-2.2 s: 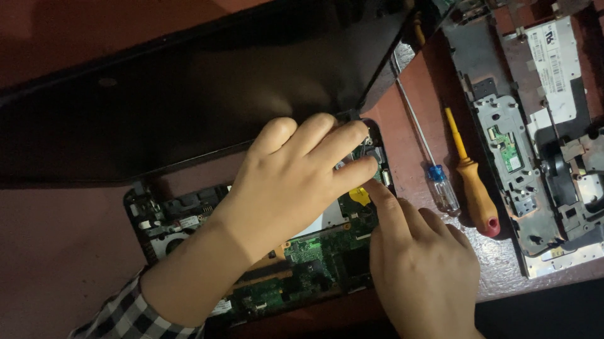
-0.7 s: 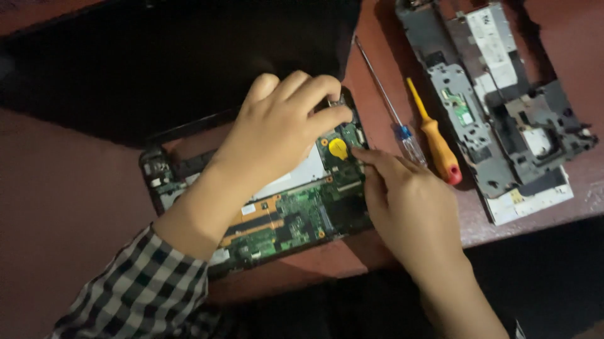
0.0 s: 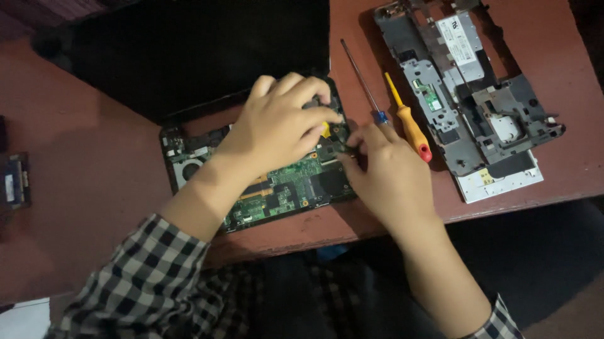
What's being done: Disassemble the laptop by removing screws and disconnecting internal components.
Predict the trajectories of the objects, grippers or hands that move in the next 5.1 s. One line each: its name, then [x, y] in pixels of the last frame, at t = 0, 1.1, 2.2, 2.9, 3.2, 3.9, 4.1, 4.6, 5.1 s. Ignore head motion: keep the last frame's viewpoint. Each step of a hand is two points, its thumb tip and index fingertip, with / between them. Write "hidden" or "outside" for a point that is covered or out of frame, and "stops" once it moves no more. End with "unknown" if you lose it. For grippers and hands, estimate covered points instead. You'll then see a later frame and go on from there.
left hand: [317, 121]/[334, 119] [320, 118]/[317, 125] [314, 118]/[317, 135] [313, 114]/[314, 131] [316, 116]/[317, 132] [312, 120]/[320, 130] [316, 125]/[319, 137] [320, 126]/[319, 142] [321, 133]/[317, 148]
right hand: [346, 157]/[353, 146] [351, 148]/[352, 143] [352, 150]/[339, 144] [354, 150]/[341, 141] [352, 151]/[339, 142] [349, 155]/[340, 143] [350, 157]/[341, 146] [348, 165]/[340, 154] [355, 168]/[342, 155]

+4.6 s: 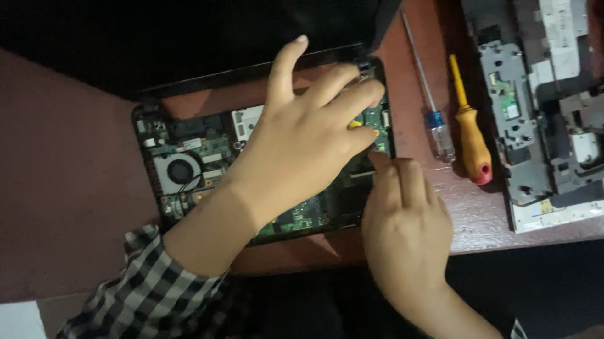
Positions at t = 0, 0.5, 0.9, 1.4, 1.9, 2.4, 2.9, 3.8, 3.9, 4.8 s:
left hand: [358, 120]/[354, 142] [362, 134]/[353, 152] [361, 126]/[360, 140] [355, 123]/[355, 140] [357, 123]/[353, 144] [349, 122]/[355, 142] [345, 123]/[362, 136] [360, 116]/[356, 137] [353, 119]/[357, 137] [341, 121]/[356, 132]
right hand: [385, 172]/[375, 156] [393, 177]/[379, 158] [400, 175]/[384, 150] [399, 181]/[380, 150] [399, 175]/[385, 150] [404, 177]/[383, 149] [405, 181]/[382, 149] [402, 180]/[387, 147] [402, 178]/[388, 147] [400, 174]/[385, 151]

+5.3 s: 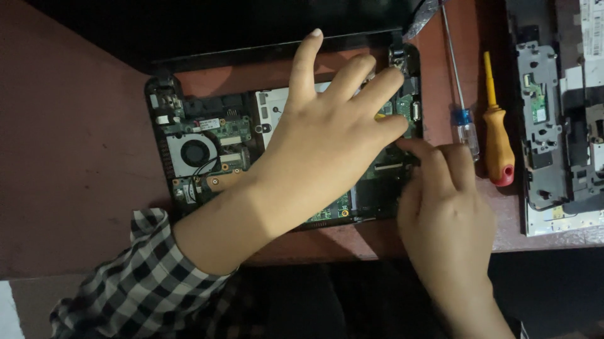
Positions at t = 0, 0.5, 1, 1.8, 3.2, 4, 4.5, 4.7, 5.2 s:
screwdriver with clear blue handle: [462, 117] [462, 117] [462, 117] [462, 117] [462, 117] [462, 117] [462, 117] [462, 117] [470, 98]
left hand: [368, 116]/[382, 127] [366, 111]/[388, 122] [375, 112]/[379, 128] [385, 114]/[399, 116] [400, 143]/[390, 147] [405, 131]/[396, 134] [413, 115]/[406, 123] [407, 116]/[410, 126] [396, 139]/[383, 147]
right hand: [423, 177]/[405, 142] [426, 171]/[414, 145] [425, 172]/[407, 141] [442, 157]/[432, 139] [419, 153]/[417, 143] [435, 152]/[431, 145] [433, 153]/[432, 151] [431, 154]/[431, 149] [415, 151]/[416, 143]

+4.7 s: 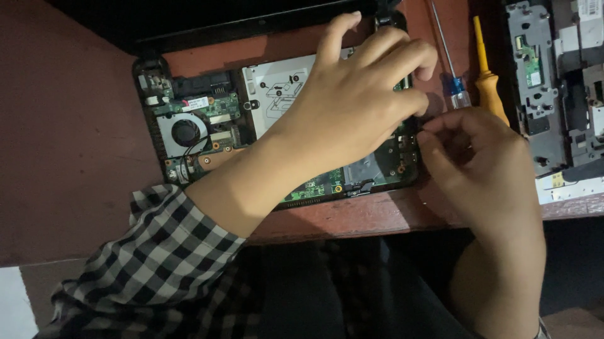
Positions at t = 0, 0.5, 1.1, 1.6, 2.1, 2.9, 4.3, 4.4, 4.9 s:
coin battery cable with small plug: hidden [400, 130] [394, 119] stops
left hand: [400, 101]/[403, 111] [389, 124]/[376, 133] [376, 83]/[381, 92] [366, 53]/[375, 72] [371, 54]/[383, 67] [353, 56]/[386, 62] [371, 52]/[382, 64] [377, 47]/[384, 60] [370, 52]/[386, 60]
right hand: [426, 139]/[427, 134] [410, 137]/[411, 128] [430, 129]/[424, 118] [404, 134]/[411, 127] [408, 131]/[411, 127] [433, 133]/[431, 121] [410, 127]/[404, 120] stops

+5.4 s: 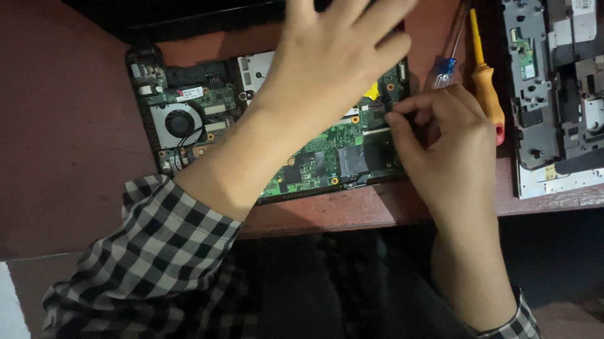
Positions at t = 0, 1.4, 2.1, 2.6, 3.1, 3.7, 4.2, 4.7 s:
left hand: [360, 33]/[381, 40] [378, 90]/[367, 102] [395, 100]/[375, 110] [392, 92]/[378, 105] [387, 104]/[370, 116] [393, 82]/[403, 82] [394, 93]/[383, 104] [395, 91]/[384, 107]
right hand: [398, 118]/[400, 111] [405, 123]/[403, 120] [405, 112]/[416, 105] [430, 103]/[435, 97] [418, 116]/[406, 111] [427, 137]/[404, 125] [441, 140]/[410, 124] [453, 134]/[428, 112]

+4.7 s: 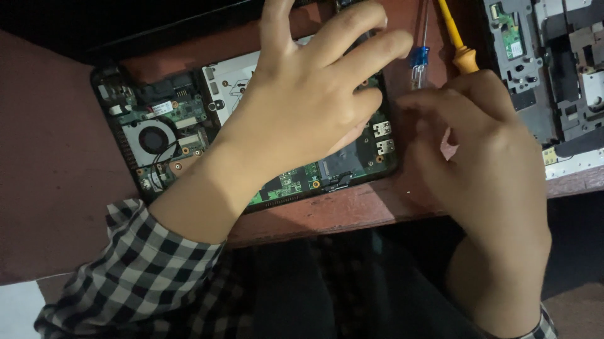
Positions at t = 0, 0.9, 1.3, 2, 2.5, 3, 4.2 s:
left hand: [365, 84]/[354, 102] [370, 83]/[358, 102] [371, 80]/[363, 97] [377, 73]/[358, 96] [377, 69]/[357, 98] [380, 81]/[364, 96] [354, 94]/[338, 99]
right hand: [433, 124]/[405, 103] [408, 131]/[399, 108] [406, 133]/[401, 110] [397, 133]/[405, 119] [397, 132]/[405, 115] [394, 132]/[404, 116] [367, 134]/[373, 121]

